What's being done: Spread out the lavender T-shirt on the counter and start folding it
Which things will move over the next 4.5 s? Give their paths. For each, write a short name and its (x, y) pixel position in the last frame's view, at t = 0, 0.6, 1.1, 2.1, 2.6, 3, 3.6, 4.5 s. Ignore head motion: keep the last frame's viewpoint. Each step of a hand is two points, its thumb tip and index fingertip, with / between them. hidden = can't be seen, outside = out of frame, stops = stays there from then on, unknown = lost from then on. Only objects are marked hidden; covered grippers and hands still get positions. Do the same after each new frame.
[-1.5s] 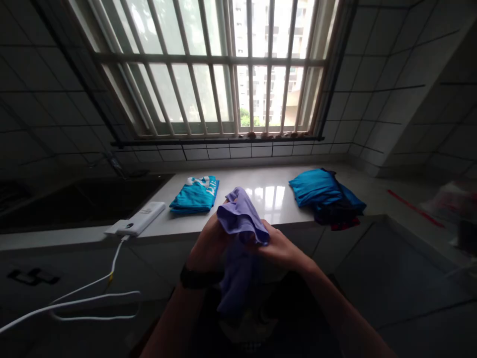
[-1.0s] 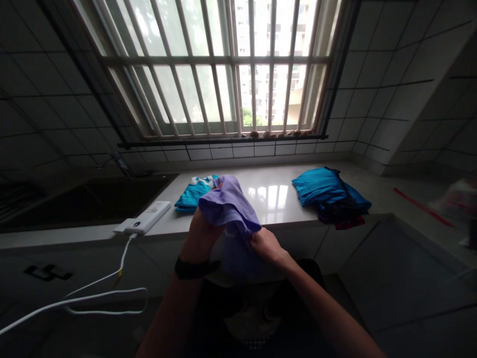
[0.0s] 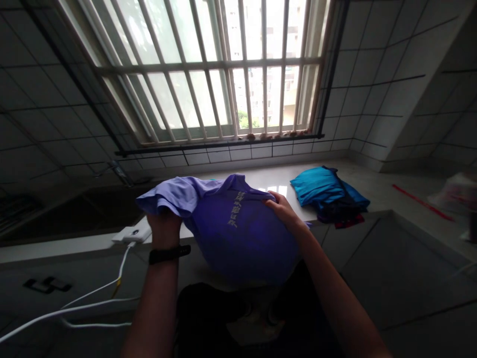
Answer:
lavender T-shirt: (233, 224) (256, 228) (274, 251) (248, 212) (250, 225) (243, 225) (248, 224) (246, 227)
left hand: (149, 179)/(165, 178) (235, 209)/(238, 207) (259, 228)/(253, 199) (206, 175)/(210, 176) (214, 210)/(213, 202) (201, 191)/(204, 186) (230, 208)/(233, 204) (230, 208)/(231, 201)
right hand: (261, 202)/(264, 203) (266, 196)/(268, 196) (255, 210)/(251, 205) (285, 166)/(285, 162) (263, 209)/(262, 202) (263, 205)/(263, 199) (263, 204)/(263, 198) (264, 203)/(267, 193)

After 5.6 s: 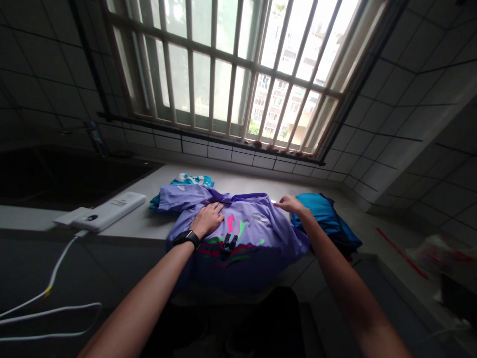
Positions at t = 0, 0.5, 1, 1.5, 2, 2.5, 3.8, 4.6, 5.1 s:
left hand: (220, 213)/(224, 206) (220, 213)/(223, 206) (220, 213)/(223, 206) (221, 214)/(223, 206) (221, 214)/(224, 206) (219, 214)/(221, 205) (219, 214)/(220, 207) (221, 216)/(225, 213) (170, 200)/(160, 197)
right hand: (275, 207)/(279, 207) (298, 207)/(293, 205) (284, 193)/(278, 193) (264, 216)/(269, 218) (278, 206)/(278, 198) (267, 206)/(266, 203) (231, 204)/(224, 198) (261, 216)/(260, 209) (261, 216)/(260, 209)

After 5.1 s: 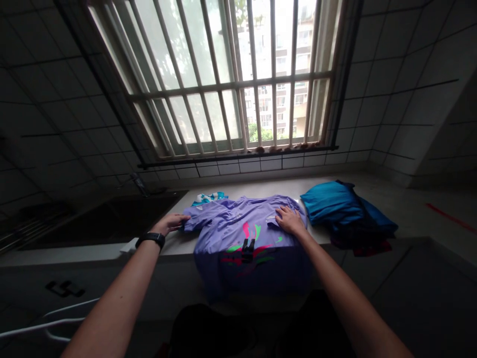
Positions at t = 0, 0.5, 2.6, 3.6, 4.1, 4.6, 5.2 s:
left hand: (192, 219)/(185, 218) (199, 212)/(189, 210) unknown

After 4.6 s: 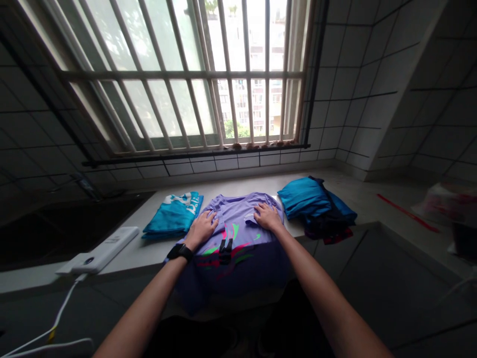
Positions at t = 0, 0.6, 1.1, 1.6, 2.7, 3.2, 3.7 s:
lavender T-shirt: (233, 247) (235, 246) (232, 235) (231, 230) (238, 230) stops
left hand: (218, 220)/(219, 216) (211, 220)/(210, 214) (202, 195)/(203, 191) (191, 242)/(196, 238) (196, 249)/(203, 246) stops
right hand: (254, 213)/(253, 207) (262, 208)/(262, 202) (259, 191)/(255, 188) (274, 223)/(272, 221) (284, 240)/(274, 227) stops

